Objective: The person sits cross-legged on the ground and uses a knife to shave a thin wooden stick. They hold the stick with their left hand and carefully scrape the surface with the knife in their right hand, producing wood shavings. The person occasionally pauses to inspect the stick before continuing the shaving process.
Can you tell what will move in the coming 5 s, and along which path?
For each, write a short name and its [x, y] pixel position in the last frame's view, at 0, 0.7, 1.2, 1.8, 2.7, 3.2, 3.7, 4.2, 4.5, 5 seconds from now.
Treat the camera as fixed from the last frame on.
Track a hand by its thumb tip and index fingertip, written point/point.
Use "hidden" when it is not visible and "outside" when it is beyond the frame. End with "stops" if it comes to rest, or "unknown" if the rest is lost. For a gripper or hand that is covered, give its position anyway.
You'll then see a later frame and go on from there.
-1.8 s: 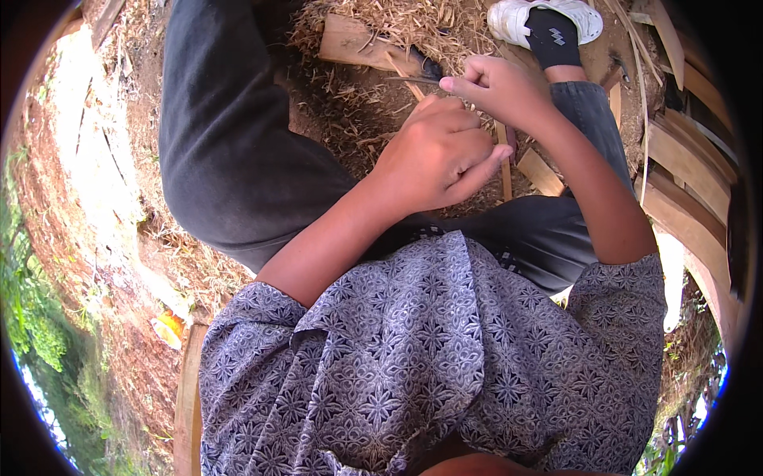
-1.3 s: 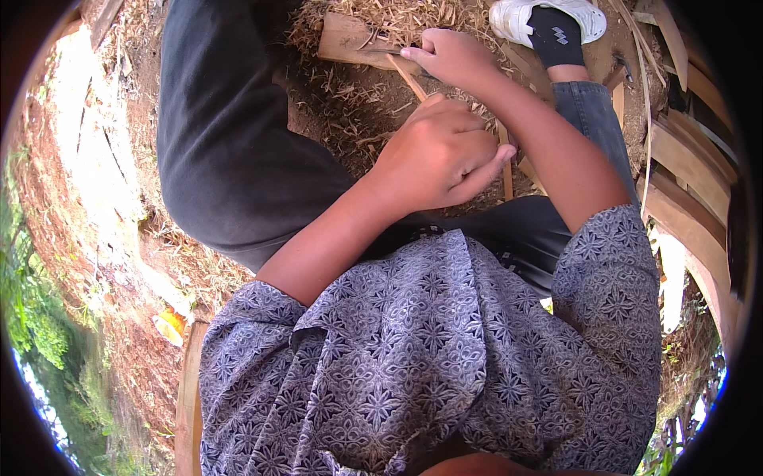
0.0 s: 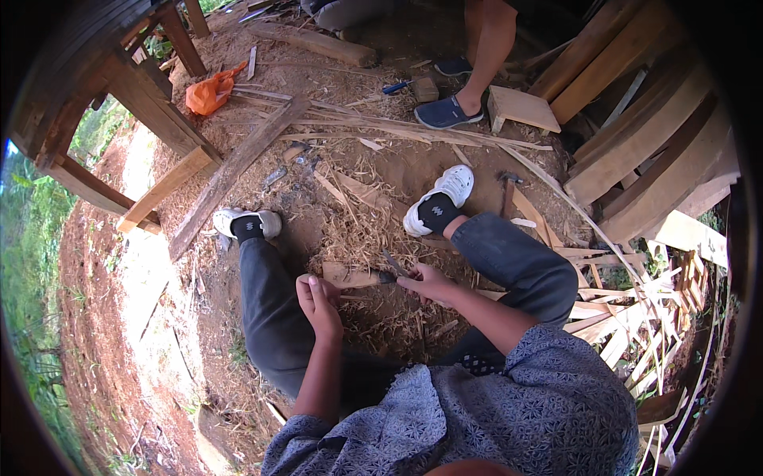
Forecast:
thin wooden stick: hidden [382, 300] [364, 287] [357, 306] [349, 292] [349, 294] [361, 301] [367, 304] [360, 302] [358, 299]
curved knife with pale handle: [401, 270] [408, 287] [375, 281] [398, 264] [391, 289] [386, 290] [369, 312] [374, 293] [368, 313] [362, 309]
left hand: [312, 278]/[320, 283] [322, 271]/[315, 268] [369, 307]/[377, 307] [355, 318]/[350, 313] [335, 299]/[328, 300] [337, 299]/[330, 299] [355, 318]/[349, 315] [365, 314]/[359, 313] [353, 315]/[345, 312] [349, 310]/[340, 309]
right hand: [399, 280]/[409, 283] [391, 309]/[392, 308] [366, 301]/[369, 298] [394, 270]/[393, 281] [393, 298]/[386, 284] [391, 298]/[383, 288] [373, 313]/[371, 311] [375, 295]/[378, 295] [374, 313]/[377, 313] [368, 311]/[370, 310]

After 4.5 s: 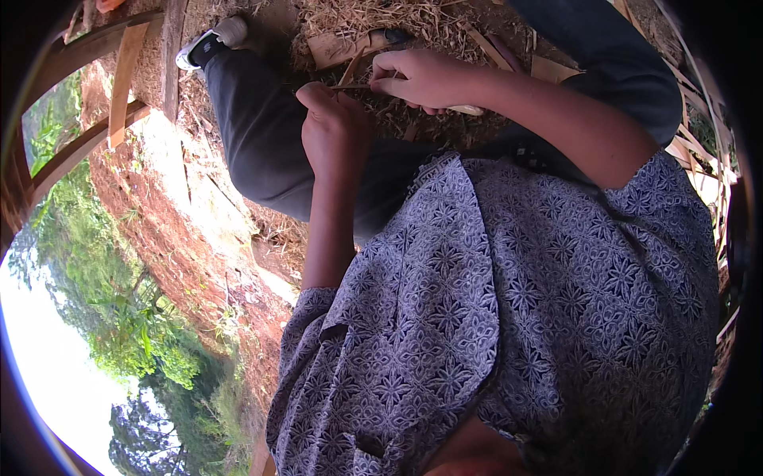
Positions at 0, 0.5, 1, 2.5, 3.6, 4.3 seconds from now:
thin wooden stick: [347, 76] [343, 72] [328, 70] [348, 44] [383, 64] [401, 55]
curved knife with pale handle: [365, 87] [356, 83] [356, 70] [420, 11] [404, 33] [422, 58]
left hand: [342, 95]/[326, 97] [335, 91]/[319, 94] [330, 78]/[313, 80] [281, 66]/[268, 46] [395, 83]/[408, 89] [412, 84]/[426, 81]
right hand: [372, 86]/[381, 84] [364, 84]/[370, 81] [364, 70]/[369, 72] [405, 42]/[412, 26] [415, 41]/[412, 29] [437, 60]/[430, 51]

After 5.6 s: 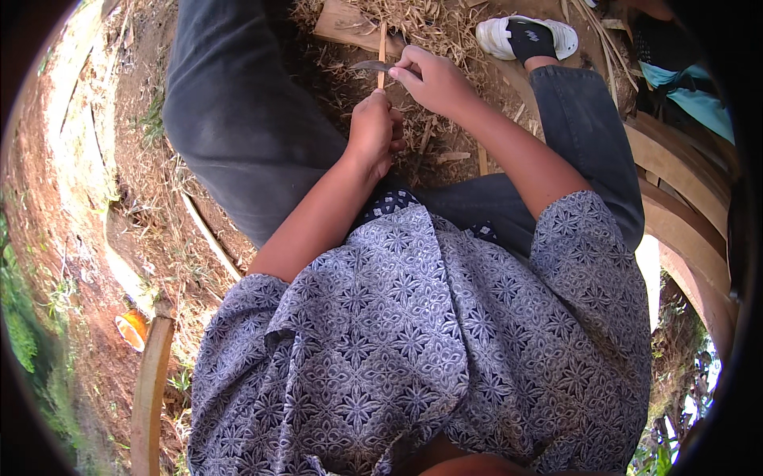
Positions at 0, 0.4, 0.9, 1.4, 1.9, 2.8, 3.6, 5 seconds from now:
thin wooden stick: [381, 76] [383, 82] [379, 71] [375, 63] [366, 85] [369, 92] stops
curved knife with pale handle: [384, 67] [388, 71] [385, 80] [380, 73] [369, 78] [362, 63] [360, 66] [379, 76]
right hand: [395, 70]/[407, 69] [399, 74]/[409, 74] [395, 87]/[407, 86] [387, 81]/[399, 78] [381, 80]/[394, 80] [373, 64]/[388, 64] [372, 65]/[387, 63] [391, 76]/[405, 75]

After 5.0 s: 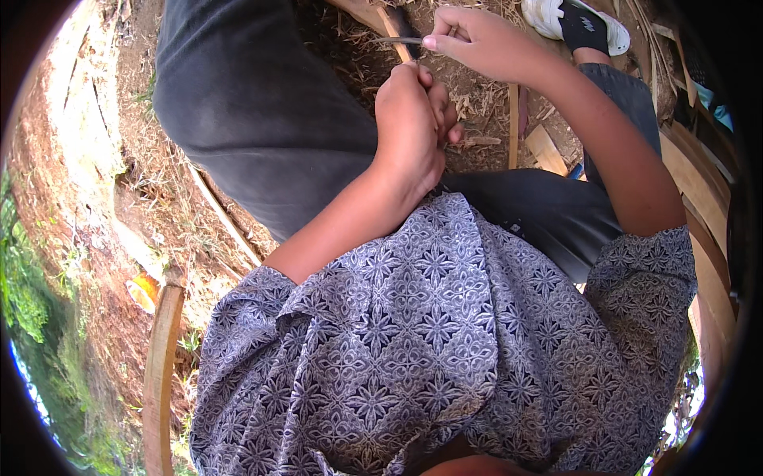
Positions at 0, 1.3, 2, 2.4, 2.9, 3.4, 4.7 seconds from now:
curved knife with pale handle: [414, 40] [401, 22] [410, 32] [386, 12] [419, 42] [407, 42] [399, 31]
left hand: [416, 66]/[428, 78] [415, 68]/[428, 80] [404, 60]/[420, 84] [410, 63]/[426, 87] [401, 64]/[419, 90] [408, 68]/[427, 96] [411, 76]/[431, 103]
right hand: [427, 42]/[442, 42] [412, 25]/[426, 26] [420, 33]/[440, 37] [400, 14]/[417, 16] [430, 46]/[450, 52] [420, 44]/[435, 45] [411, 33]/[429, 35]

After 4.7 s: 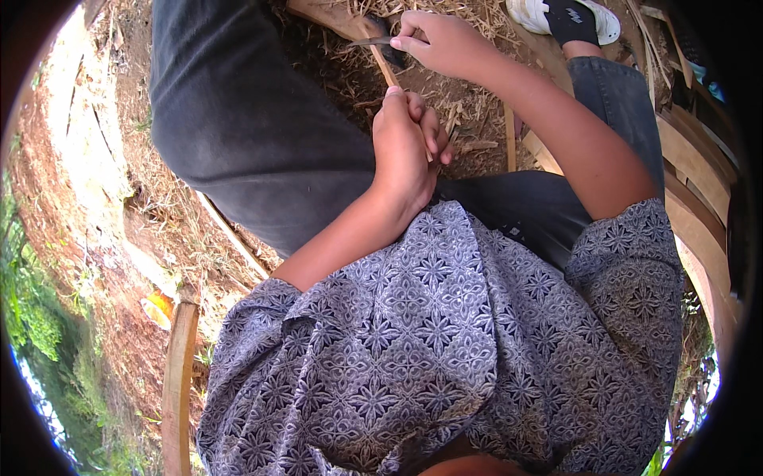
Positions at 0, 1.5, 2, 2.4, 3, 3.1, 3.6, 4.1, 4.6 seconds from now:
curved knife with pale handle: [383, 40] [391, 21] [388, 35] [387, 19] [387, 36] [383, 32] [392, 35] [377, 24] [396, 36]
left hand: [396, 85]/[418, 110] [405, 96]/[424, 123] [407, 94]/[426, 122] [411, 93]/[428, 120] [412, 91]/[428, 116] [412, 92]/[428, 117] [414, 92]/[427, 118] stops
right hand: [394, 41]/[412, 40] [401, 26]/[422, 26] [397, 38]/[420, 37] [402, 23]/[416, 28] [396, 40]/[418, 39] [393, 34]/[414, 34] [402, 40]/[424, 40] [389, 27]/[408, 30] [406, 40]/[425, 37]

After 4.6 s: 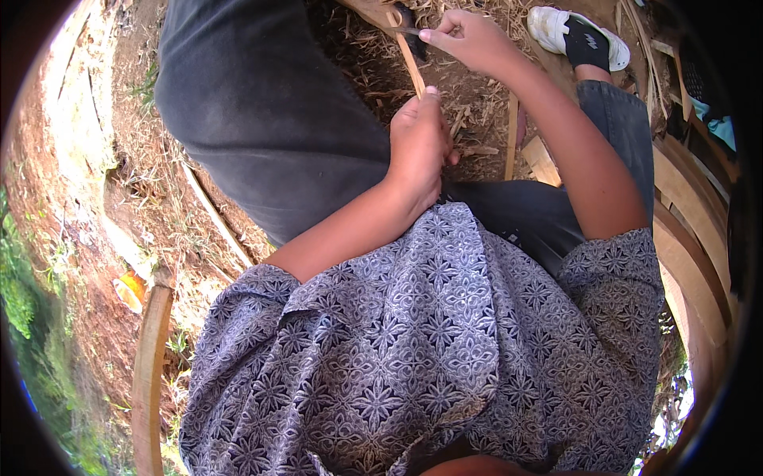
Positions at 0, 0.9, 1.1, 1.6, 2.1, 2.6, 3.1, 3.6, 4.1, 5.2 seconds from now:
curved knife with pale handle: [412, 31] [405, 29] [399, 27] [400, 10] [404, 15] [414, 8] [410, 24] [402, 18] hidden [392, 10]
right hand: [423, 36]/[441, 37] [419, 33]/[442, 35] [413, 27]/[434, 28] [417, 15]/[437, 18] [419, 19]/[440, 25] [425, 18]/[446, 24] [424, 27]/[445, 29] [416, 21]/[436, 22] [412, 7]/[433, 13] [406, 14]/[428, 19]

